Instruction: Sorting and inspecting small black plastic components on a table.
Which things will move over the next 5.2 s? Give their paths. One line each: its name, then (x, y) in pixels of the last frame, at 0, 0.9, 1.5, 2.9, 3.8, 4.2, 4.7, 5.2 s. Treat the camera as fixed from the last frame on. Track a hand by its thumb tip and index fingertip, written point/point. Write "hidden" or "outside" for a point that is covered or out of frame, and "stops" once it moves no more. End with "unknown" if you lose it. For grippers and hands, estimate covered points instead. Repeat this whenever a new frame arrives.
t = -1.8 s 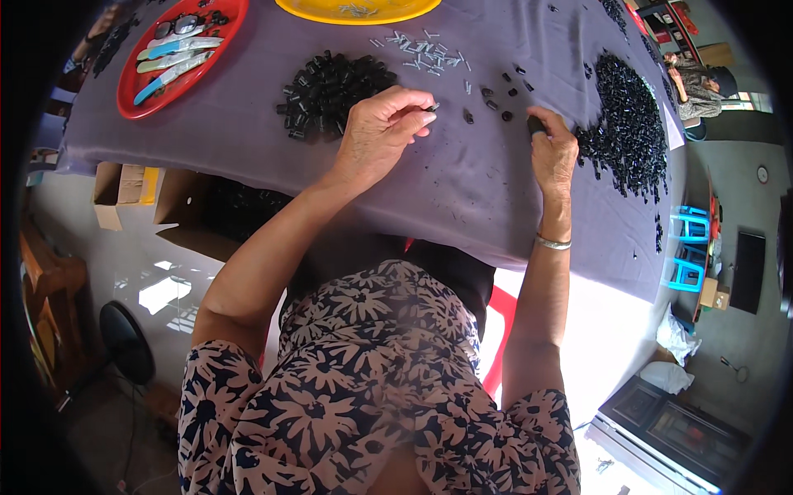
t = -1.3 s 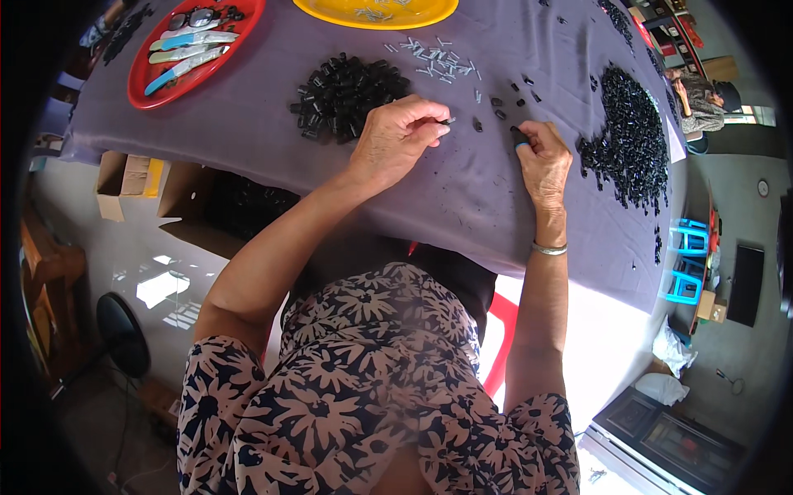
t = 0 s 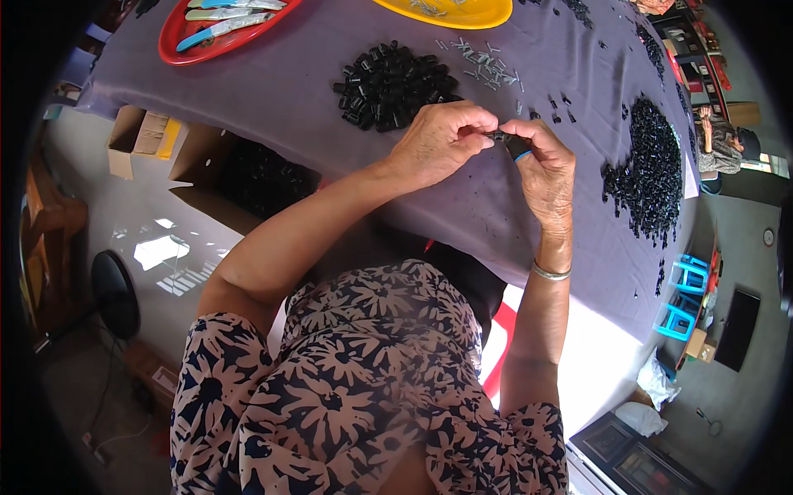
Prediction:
small black plastic component: (516, 136) (516, 136) (516, 136) (516, 136) (491, 148) (490, 139) (485, 127) (489, 131)
tiny silver metal spring: hidden hidden hidden hidden hidden hidden (517, 103) (497, 129)
left hand: (486, 142)/(493, 129) (484, 176)/(518, 155) (483, 174)/(509, 138) (471, 149)/(482, 146) (482, 154)/(490, 131) (481, 145)/(493, 136) (483, 137)/(488, 122) (482, 137)/(487, 126)
right hand: (513, 142)/(506, 127) (505, 170)/(497, 160) (498, 172)/(482, 162) (538, 154)/(525, 131) (507, 160)/(495, 144) (533, 116)/(524, 107) (529, 108)/(520, 100) (508, 126)/(503, 119)

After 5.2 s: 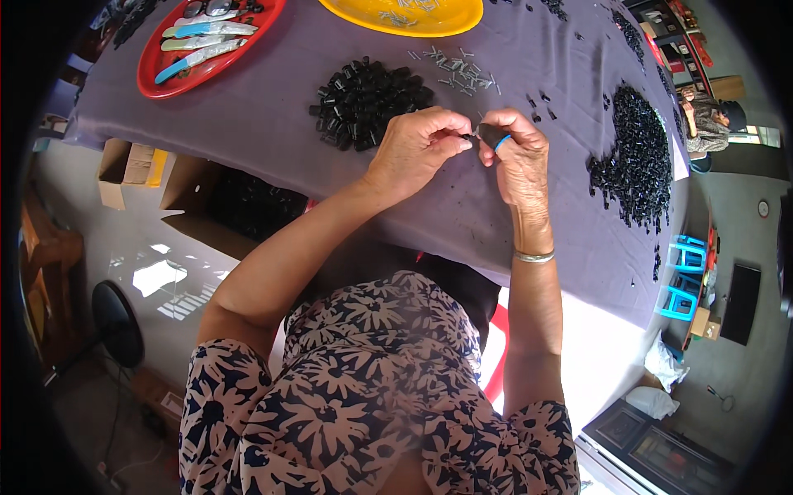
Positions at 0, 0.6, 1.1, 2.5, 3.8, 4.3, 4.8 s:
small black plastic component: hidden hidden hidden (517, 131) (481, 133) (476, 142) hidden
left hand: (461, 144)/(465, 133) (459, 145)/(469, 117) (458, 140)/(468, 103) (460, 145)/(465, 133) (462, 144)/(469, 133) (464, 148)/(470, 116) (460, 168)/(477, 131)
right hand: (487, 130)/(481, 124) (492, 145)/(478, 126) (478, 143)/(474, 122) (526, 142)/(524, 126) (488, 140)/(485, 124) (494, 156)/(480, 132) (491, 177)/(476, 156)

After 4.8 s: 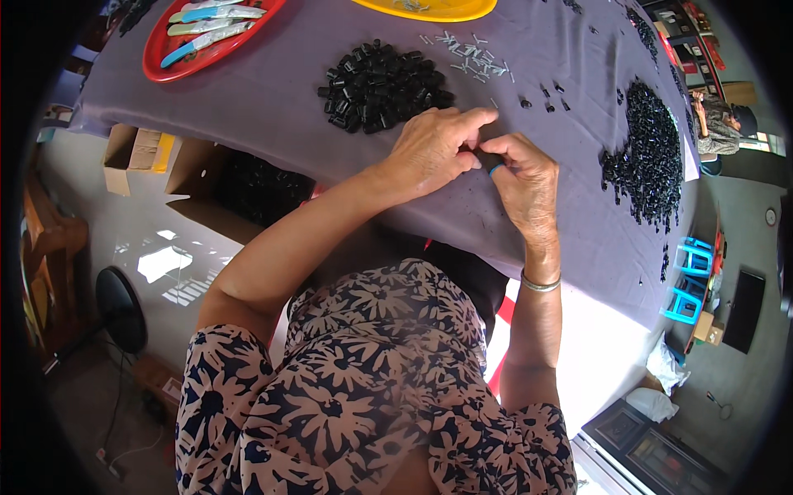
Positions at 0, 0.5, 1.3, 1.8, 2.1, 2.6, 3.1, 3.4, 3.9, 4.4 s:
small black plastic component: (549, 108) (549, 108) (549, 108) (549, 108) (549, 108) (549, 108) (548, 108) (547, 108) (546, 108) (528, 114)
left hand: (472, 156)/(491, 119) (461, 166)/(488, 122) (467, 161)/(482, 144) (424, 83)/(439, 61) (476, 168)/(485, 161) (474, 163)/(479, 158) (483, 165)/(485, 159) (483, 167)/(483, 162) (484, 167)/(485, 161) (489, 161)/(491, 144)
right hand: (504, 167)/(489, 145) (480, 155)/(478, 151) (483, 159)/(483, 160) (614, 181)/(587, 213) (606, 178)/(585, 209) (575, 169)/(567, 184) (552, 123)/(545, 100) (535, 125)/(523, 101) (560, 121)/(551, 103) (529, 148)/(521, 140)

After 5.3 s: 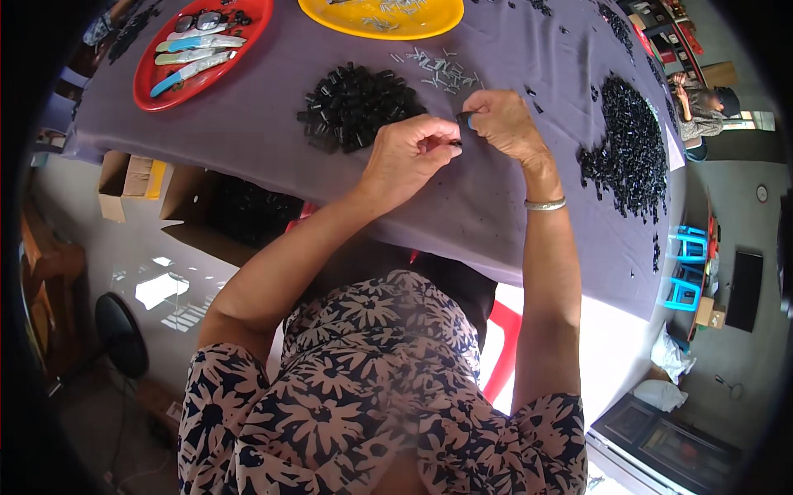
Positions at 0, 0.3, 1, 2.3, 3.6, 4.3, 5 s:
small black plastic component: (495, 113) (495, 113) (495, 113) (493, 129) (487, 143) (473, 145) hidden
left hand: (455, 151)/(455, 137) (458, 154)/(457, 142) (455, 155)/(451, 147) (458, 149)/(460, 137) (460, 153)/(462, 146) (460, 154)/(461, 137) (457, 178)/(473, 152)
right hand: (484, 119)/(471, 107) (481, 140)/(474, 134) (476, 157)/(464, 136) (494, 138)/(491, 127) (496, 147)/(495, 134) (482, 149)/(477, 135) (487, 184)/(469, 168)

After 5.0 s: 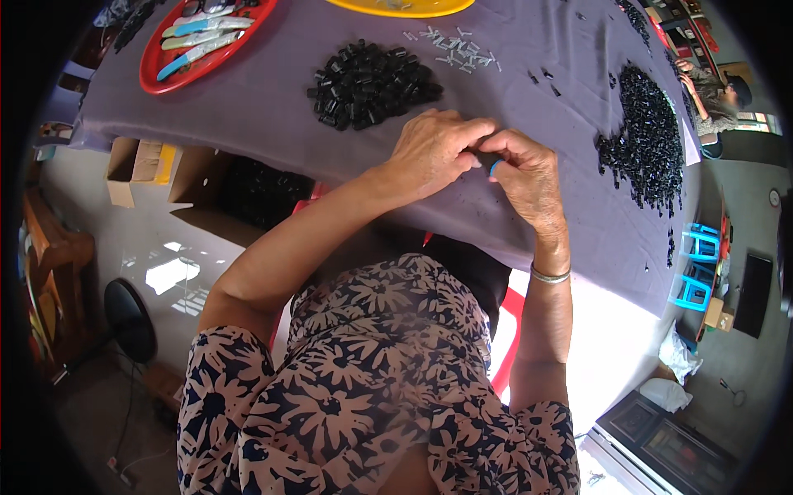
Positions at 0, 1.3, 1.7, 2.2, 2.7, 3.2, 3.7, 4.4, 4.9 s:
small black plastic component: (555, 90) (555, 90) (555, 90) (555, 90) (519, 109) (471, 135) (469, 126) stops
left hand: (470, 158)/(487, 132) (462, 159)/(479, 127) (442, 117)/(452, 106) (453, 141)/(470, 126) (458, 142)/(472, 135) (468, 142)/(470, 123) (465, 129)/(471, 115) (465, 125)/(467, 117) (462, 127)/(459, 118)
right hand: (501, 165)/(482, 148) (467, 162)/(470, 160) (530, 160)/(520, 146) (569, 102)/(562, 87) (554, 117)/(552, 106) (491, 150)/(474, 128) (523, 77)/(507, 64) (485, 113)/(480, 109) (488, 126)/(473, 109)

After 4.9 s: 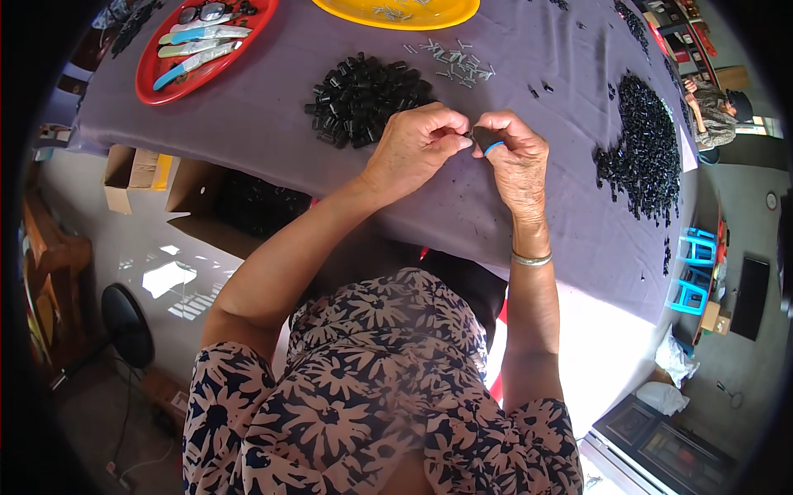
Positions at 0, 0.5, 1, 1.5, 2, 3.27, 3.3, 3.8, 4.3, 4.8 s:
small black plastic component: hidden hidden (599, 179) (521, 158) (491, 136) hidden hidden hidden hidden hidden
left hand: (464, 143)/(462, 134) (453, 143)/(454, 135) (459, 143)/(459, 131) (466, 143)/(472, 133) (469, 144)/(473, 132) (471, 173)/(490, 134) (470, 171)/(491, 131) (462, 172)/(482, 149) (408, 102)/(420, 84) (468, 152)/(471, 133)
right hand: (490, 142)/(476, 124) (487, 149)/(479, 129) (602, 190)/(604, 177) (530, 160)/(525, 149) (508, 140)/(498, 124) (489, 168)/(477, 161) (489, 167)/(477, 160) (484, 175)/(471, 169) (546, 102)/(540, 90) (523, 125)/(520, 113)

